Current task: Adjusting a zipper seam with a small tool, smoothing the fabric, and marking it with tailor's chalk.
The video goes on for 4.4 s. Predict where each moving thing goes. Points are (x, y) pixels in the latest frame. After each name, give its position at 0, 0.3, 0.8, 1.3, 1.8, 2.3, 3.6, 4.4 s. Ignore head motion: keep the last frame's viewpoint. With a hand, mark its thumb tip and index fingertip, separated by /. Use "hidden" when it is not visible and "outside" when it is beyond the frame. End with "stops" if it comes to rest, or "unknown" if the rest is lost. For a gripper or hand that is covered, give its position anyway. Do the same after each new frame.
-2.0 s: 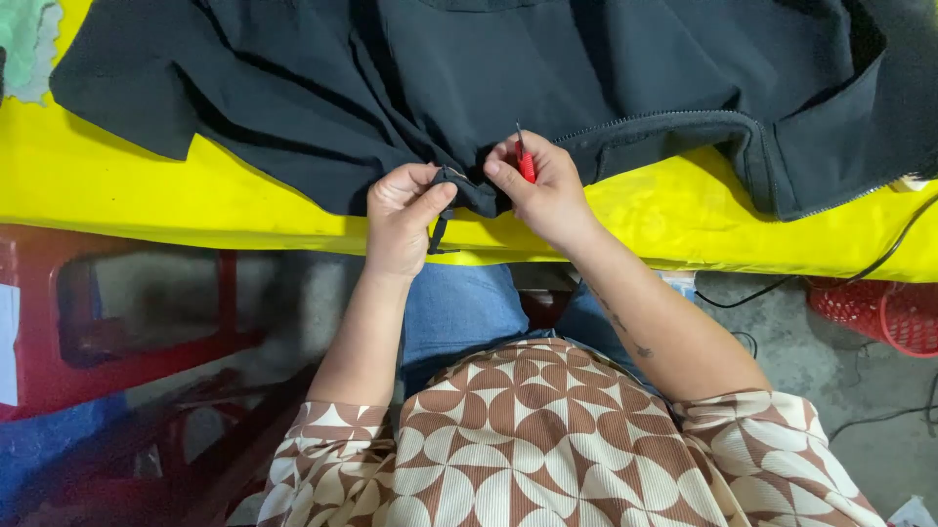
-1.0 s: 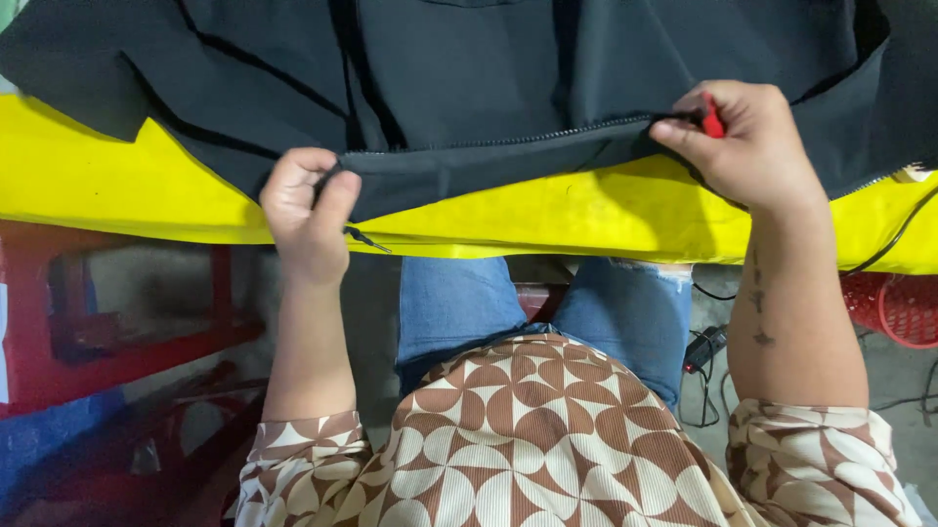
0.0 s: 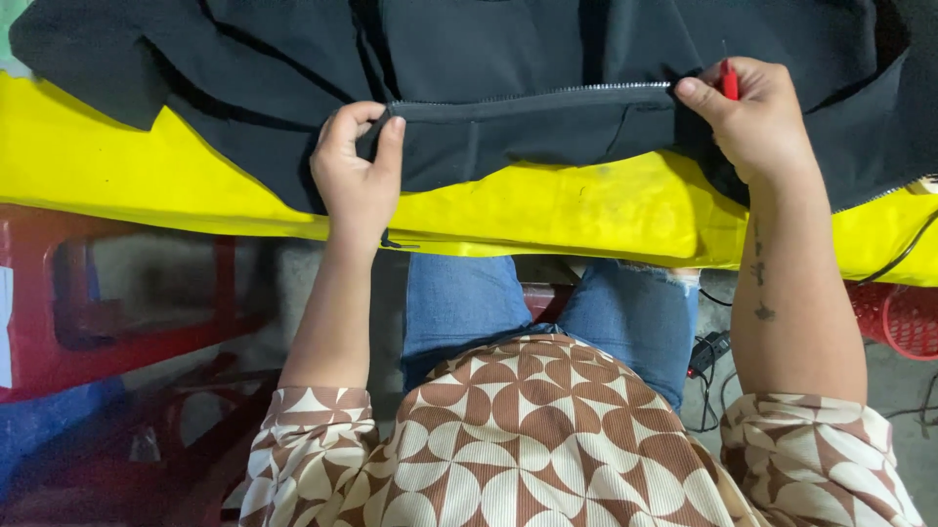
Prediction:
dark zippered jacket: (476, 73) (477, 75) (481, 83) (496, 78) (508, 121) (498, 141) (501, 126) (479, 116)
red thread snips: (730, 79) (730, 80) (727, 87) (723, 121) (635, 278) (623, 297) (616, 275) (696, 284)
left hand: (391, 121)/(384, 116) (418, 149)/(428, 150) (458, 168)/(460, 180) (426, 155)/(375, 75) (306, 230)/(326, 249) (457, 266)/(456, 250) (200, 162)/(189, 164) (148, 157)/(134, 163)
right hand: (680, 83)/(696, 104) (679, 83)/(695, 100) (679, 84)/(691, 97) (669, 114)/(692, 122) (620, 245)/(618, 245) (612, 265)/(617, 244) (605, 254)/(604, 231) (680, 257)/(700, 229)

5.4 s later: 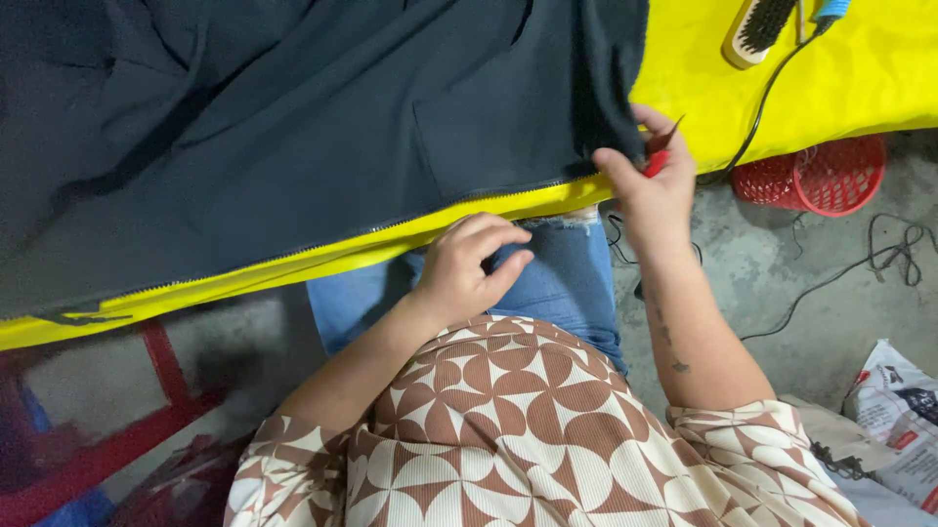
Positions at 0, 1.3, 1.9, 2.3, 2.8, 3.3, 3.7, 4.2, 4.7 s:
dark zippered jacket: (293, 132) (212, 138) (212, 143) (221, 141) (215, 142) stops
red thread snips: (658, 157) (535, 188) (537, 175) (534, 223) (535, 194) (520, 206) stops
left hand: (526, 248)/(528, 233) (473, 171)/(454, 118) (469, 188)/(458, 140) (474, 177)/(451, 133) (470, 175)/(454, 139) stops
right hand: (595, 150)/(631, 107) (483, 180)/(491, 150) (504, 166)/(505, 135) (487, 202)/(494, 178) (491, 176)/(489, 170) (494, 214)/(506, 176) (491, 210)/(499, 180) stops

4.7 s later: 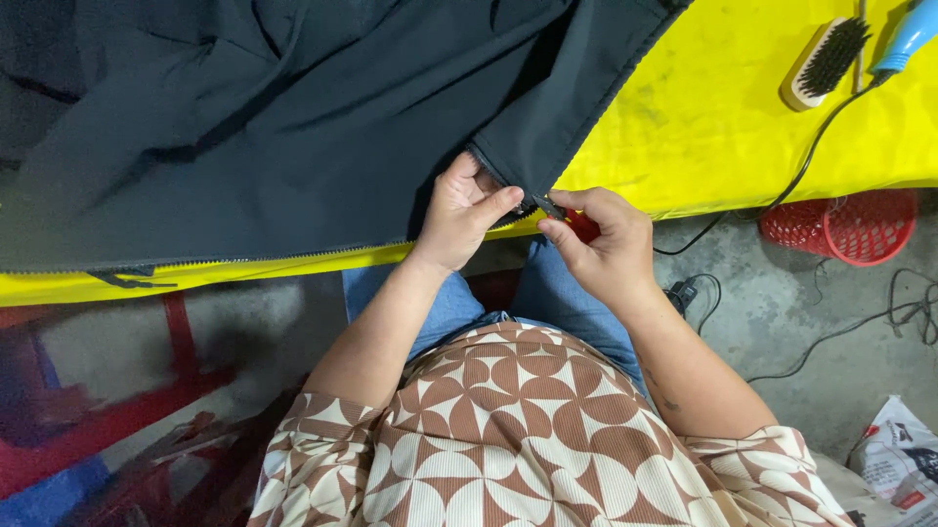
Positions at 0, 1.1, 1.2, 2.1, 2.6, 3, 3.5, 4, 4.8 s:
dark zippered jacket: (293, 124) (291, 121) (290, 121) (295, 115) (290, 97) (297, 98) (306, 108) stops
red thread snips: (570, 218) (576, 219) (575, 219) (570, 219) (554, 182) (540, 157) (558, 130) (558, 125) (555, 135)
left hand: (527, 188)/(518, 151) (528, 191)/(520, 151) (527, 188)/(519, 150) (526, 187)/(517, 146) (477, 180)/(451, 167) (512, 198)/(445, 122) (466, 157)/(474, 158) (479, 168)/(479, 170) (466, 157)/(473, 172)
right hand: (538, 220)/(552, 196) (547, 219)/(557, 196) (547, 222)/(558, 196) (540, 220)/(552, 197) (519, 174)/(516, 146) (498, 150)/(507, 156) (515, 132)/(524, 149) (514, 130)/(523, 144) (511, 137)/(516, 148)

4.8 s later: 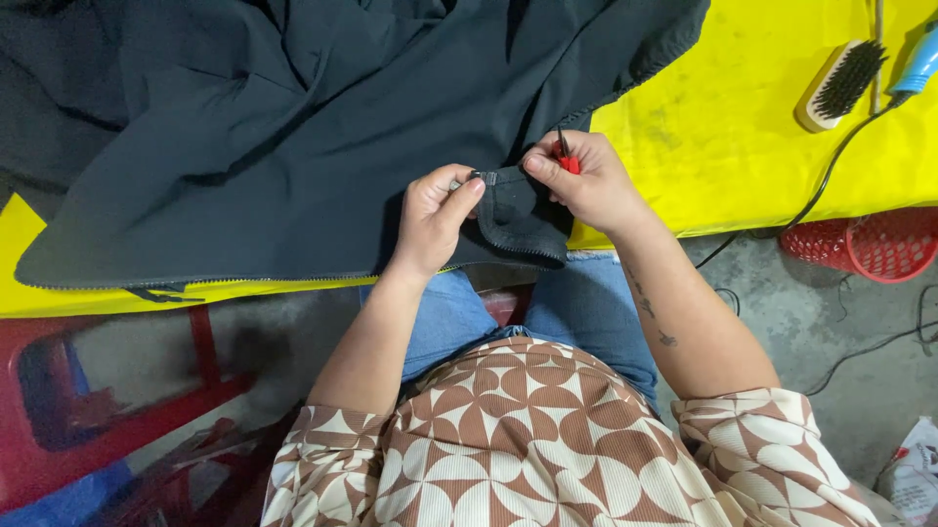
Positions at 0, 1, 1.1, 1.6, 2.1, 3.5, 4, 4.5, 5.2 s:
red thread snips: (567, 158) (566, 163) (573, 156) (603, 198) (556, 204) (533, 210) (599, 160) stops
left hand: (480, 181)/(487, 194) (494, 194)/(495, 189) (492, 191)/(494, 187) (486, 188)/(488, 177) (487, 191)/(487, 177) (492, 198)/(491, 183) stops
right hand: (525, 161)/(530, 170) (518, 173)/(530, 167) (534, 156)/(539, 156) (566, 178)/(562, 167) (539, 216)/(548, 180) (516, 213)/(518, 189) (587, 162)/(602, 134) stops

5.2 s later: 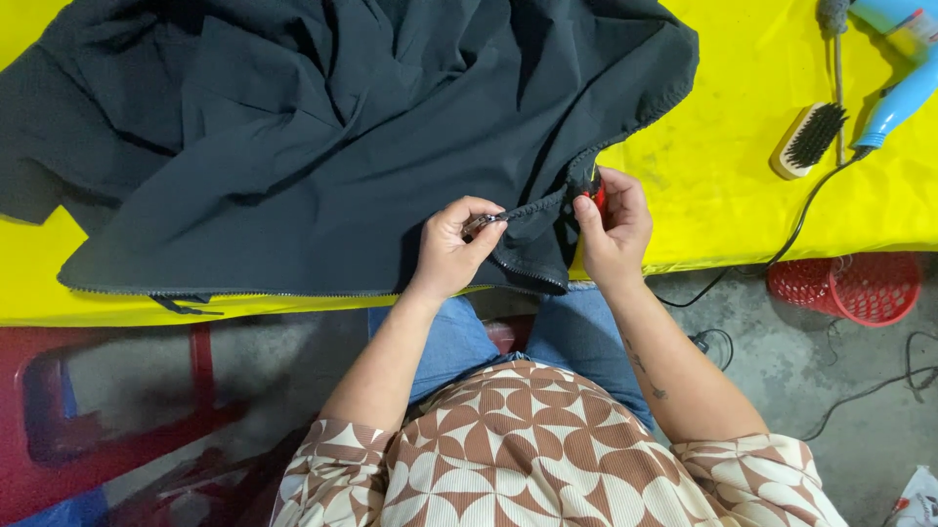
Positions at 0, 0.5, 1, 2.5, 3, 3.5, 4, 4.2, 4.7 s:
red thread snips: (595, 192) (533, 236) (531, 237) (551, 249) (588, 193) (598, 179) (596, 179) (596, 179) (595, 200)
left hand: (502, 224)/(501, 211) (499, 225)/(499, 211) (497, 224)/(500, 211) (504, 228)/(501, 216) (482, 206)/(486, 210) (491, 208)/(502, 222) (490, 211)/(499, 230) (489, 211)/(497, 233) (493, 206)/(490, 214)
right hand: (584, 197)/(597, 172) (518, 242)/(525, 210) (517, 239)/(517, 211) (510, 239)/(518, 203) (551, 200)/(555, 197) (560, 187)/(569, 191) (559, 188)/(568, 194) (559, 188)/(568, 195) (554, 210)/(563, 200)

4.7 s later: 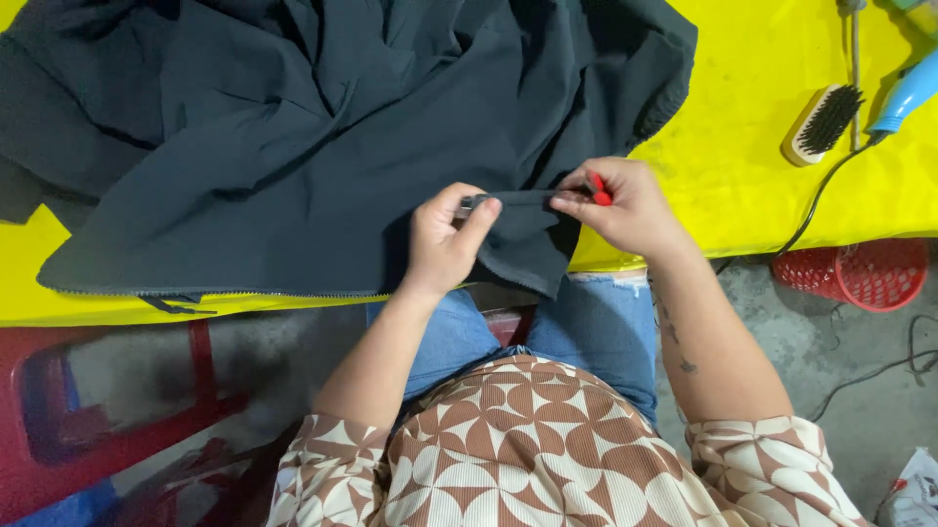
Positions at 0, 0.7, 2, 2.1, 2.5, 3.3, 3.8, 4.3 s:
red thread snips: (598, 190) (647, 148) (649, 151) (648, 150) (649, 151) (649, 153) stops
left hand: (491, 199)/(488, 207) (442, 181)/(441, 198) (442, 182)/(442, 197) (443, 183)/(443, 197) (444, 182)/(444, 198) (444, 183)/(446, 198) (444, 183)/(445, 198) (446, 183)/(442, 178)
right hand: (555, 200)/(565, 190) (605, 147)/(613, 156) (603, 152)/(611, 159) (604, 152)/(612, 159) (603, 151)/(611, 159) (604, 152)/(613, 159) (603, 153)/(612, 160) (596, 174)/(609, 156)

